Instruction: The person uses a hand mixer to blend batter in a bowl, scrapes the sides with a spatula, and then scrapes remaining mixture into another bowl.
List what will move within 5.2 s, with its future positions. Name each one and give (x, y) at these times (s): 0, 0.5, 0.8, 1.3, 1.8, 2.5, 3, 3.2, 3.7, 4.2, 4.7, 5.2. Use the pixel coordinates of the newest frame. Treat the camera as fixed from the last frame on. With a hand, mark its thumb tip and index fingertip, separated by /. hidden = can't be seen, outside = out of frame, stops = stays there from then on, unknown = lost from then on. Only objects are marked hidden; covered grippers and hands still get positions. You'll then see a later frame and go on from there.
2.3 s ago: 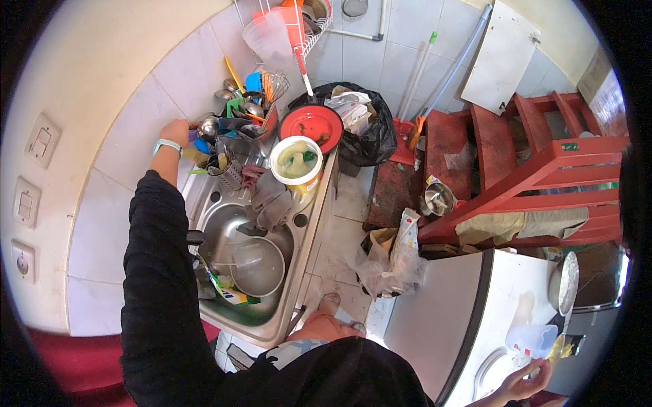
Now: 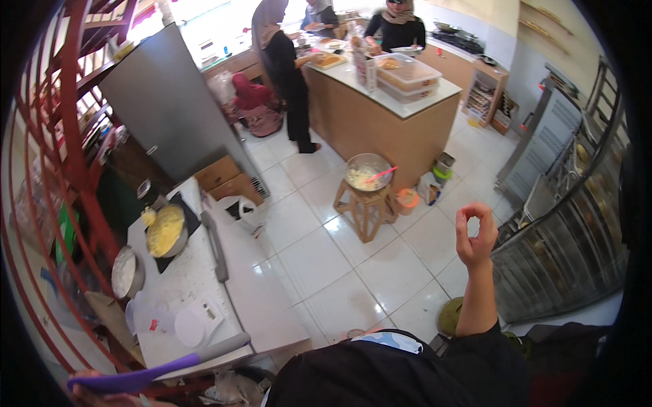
purple spatula with grey handle: hidden (275, 203) (310, 166) (400, 179) (512, 147) (510, 99) (487, 75) (491, 71) (470, 69) (453, 53) (433, 41) (413, 40)
right hand: (462, 213)/(466, 209) (449, 214)/(451, 215) (343, 207)/(344, 203) (410, 200)/(412, 207) (499, 162)/(500, 171) (500, 108)/(502, 114) (487, 85)/(490, 90) (489, 80)/(493, 84) (483, 74)/(484, 77) (463, 55)/(464, 58) (443, 46)/(445, 51) (429, 48)/(429, 51)

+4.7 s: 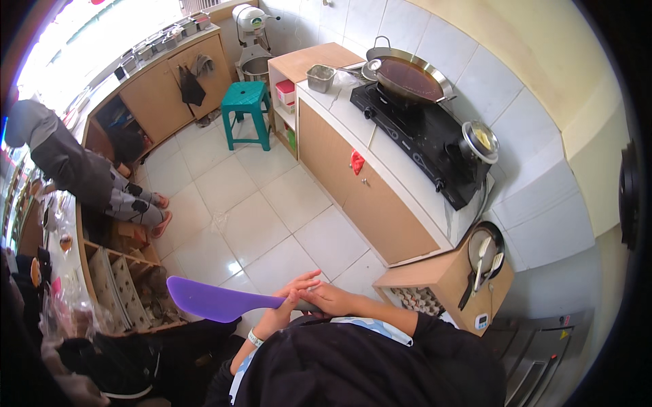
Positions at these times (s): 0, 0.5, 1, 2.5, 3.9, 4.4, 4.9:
purple spatula with grey handle: (244, 302) (219, 191) (230, 202) (229, 211) (240, 312) (313, 399) outside
black stove knob: (369, 113) (369, 113) (375, 116) (381, 119) hidden hidden hidden
left hand: (295, 291)/(319, 283) (244, 181)/(253, 204) (247, 200)/(254, 211) (246, 207)/(254, 217) (229, 292)/(244, 284) (302, 394)/(302, 383) outside
right hand: (302, 295)/(304, 309) (284, 202)/(285, 208) (377, 124)/(387, 131) (387, 123)/(395, 130) (225, 237)/(213, 241) outside outside

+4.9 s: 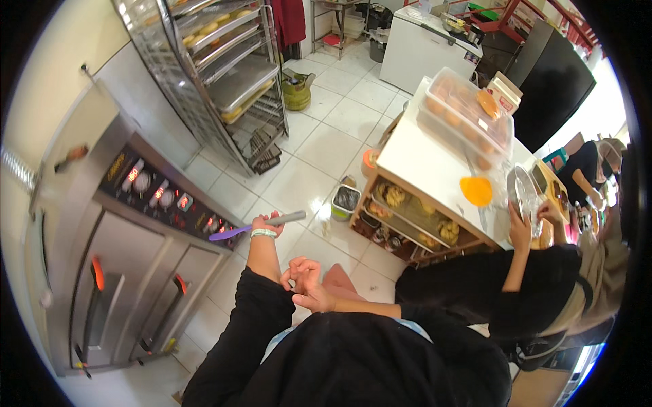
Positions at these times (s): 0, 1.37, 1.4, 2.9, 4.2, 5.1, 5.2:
purple spatula with grey handle: (253, 227) (360, 21) (363, 22) (448, 21) (447, 20) (443, 15) (443, 15)
left hand: (259, 213)/(265, 214) (364, 21)/(370, 29) (367, 21)/(373, 29) (434, 21)/(436, 24) stops
right hand: (288, 300)/(295, 270) (371, 35)/(376, 36) (371, 33)/(375, 36) (448, 19)/(448, 23) (447, 19)/(448, 21) (442, 14)/(443, 15) (442, 14)/(443, 15)

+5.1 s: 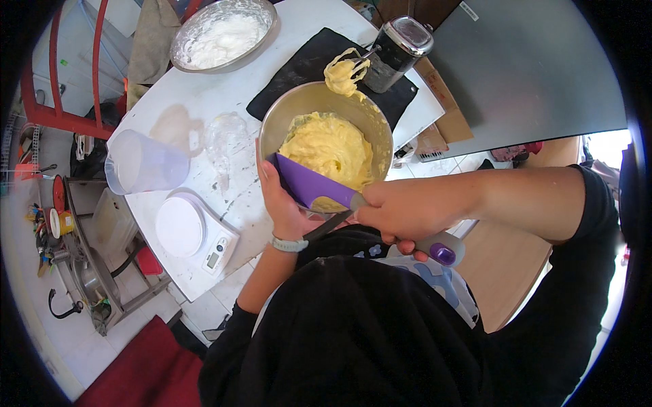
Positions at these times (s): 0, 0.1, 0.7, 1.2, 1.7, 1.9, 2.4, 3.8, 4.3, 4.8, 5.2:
purple spatula with grey handle: (351, 199) (355, 201) (352, 180) (382, 193) (395, 151) (393, 145) (433, 146) (307, 144) (243, 183) (258, 140) (267, 140)
steel mixing bowl of yellow batter: (326, 148) (325, 144) (327, 155) (328, 145) (324, 139) (327, 134) (327, 134) (351, 92) (351, 92) (327, 100) (324, 103)
black and steel hand mixer: (395, 53) (395, 53) (395, 53) (395, 53) (395, 53) (395, 53) (395, 53) (395, 53) (388, 59) (429, 78) (399, 120)
left hand: (264, 160)/(272, 135) (262, 141)/(268, 121) (267, 173)/(284, 150) (266, 112)/(278, 102) (269, 113)/(278, 103) (268, 112)/(275, 100) (264, 112)/(269, 101) (363, 155)/(368, 151) (272, 180)/(279, 199) (288, 145)/(285, 160) (298, 145)/(293, 150)
right hand: (358, 217)/(377, 232) (363, 222)/(386, 235) (360, 197)/(369, 211) (409, 214)/(426, 213) (437, 162)/(443, 153) (420, 154)/(435, 173) (458, 148)/(482, 168) (379, 166)/(378, 145) (405, 57)/(405, 43) (452, 81)/(451, 74) (424, 78)/(407, 111)

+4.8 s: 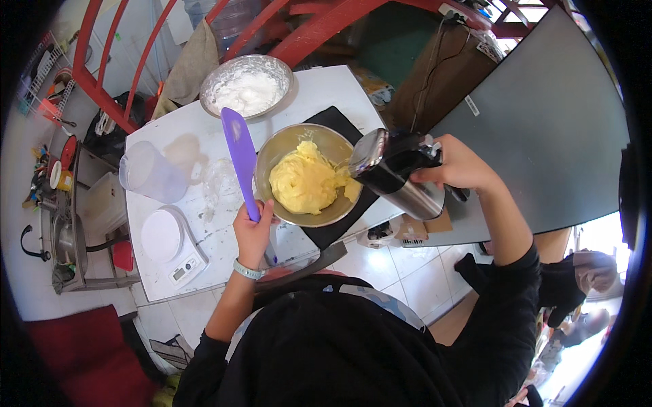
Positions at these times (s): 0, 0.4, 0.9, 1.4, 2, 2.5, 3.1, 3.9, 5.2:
purple spatula with grey handle: (248, 191) (255, 193) (262, 191) (263, 186) (262, 180) (262, 180) (257, 179) stops
black and steel hand mixer: (397, 173) (352, 207) (320, 165) (318, 195) (351, 198) (351, 185) (324, 164) (347, 177) (325, 210)
left hand: (270, 203)/(263, 215) (277, 206)/(273, 209) (282, 203)/(274, 208) (282, 200)/(275, 203) (277, 195)/(273, 199) (278, 195)/(273, 198) (278, 190)/(271, 195) (275, 192)/(268, 196) (274, 189)/(266, 194)
right hand: (416, 178)/(419, 171) (381, 174)/(361, 200) (339, 129)/(330, 147) (354, 147)/(344, 171) (370, 156)/(366, 179) (369, 143)/(362, 168) (357, 129)/(344, 150) (368, 137)/(357, 156) (357, 166)/(340, 187)

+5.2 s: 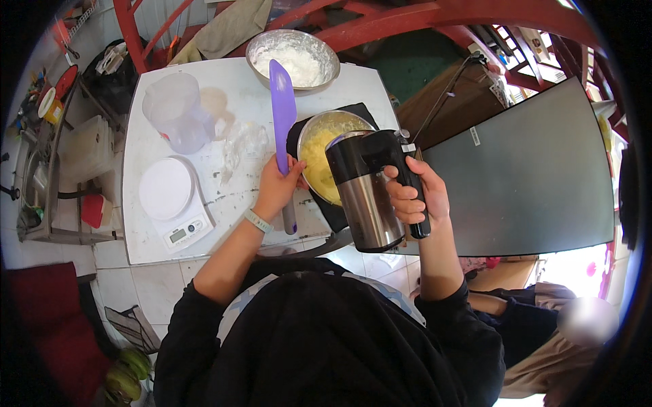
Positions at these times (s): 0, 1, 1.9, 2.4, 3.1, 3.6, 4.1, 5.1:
purple spatula with grey handle: (282, 149) (283, 148) (288, 149) (285, 149) (288, 152) (291, 152) (288, 152) (267, 162)
black and steel hand mixer: (374, 188) (385, 195) (420, 179) (368, 172) (377, 164) (380, 163) (383, 163) (416, 151)
right hand: (411, 156)/(398, 170) (423, 168)/(410, 181) (456, 151)/(444, 162) (409, 149)/(395, 162) (416, 133)/(403, 144) unknown

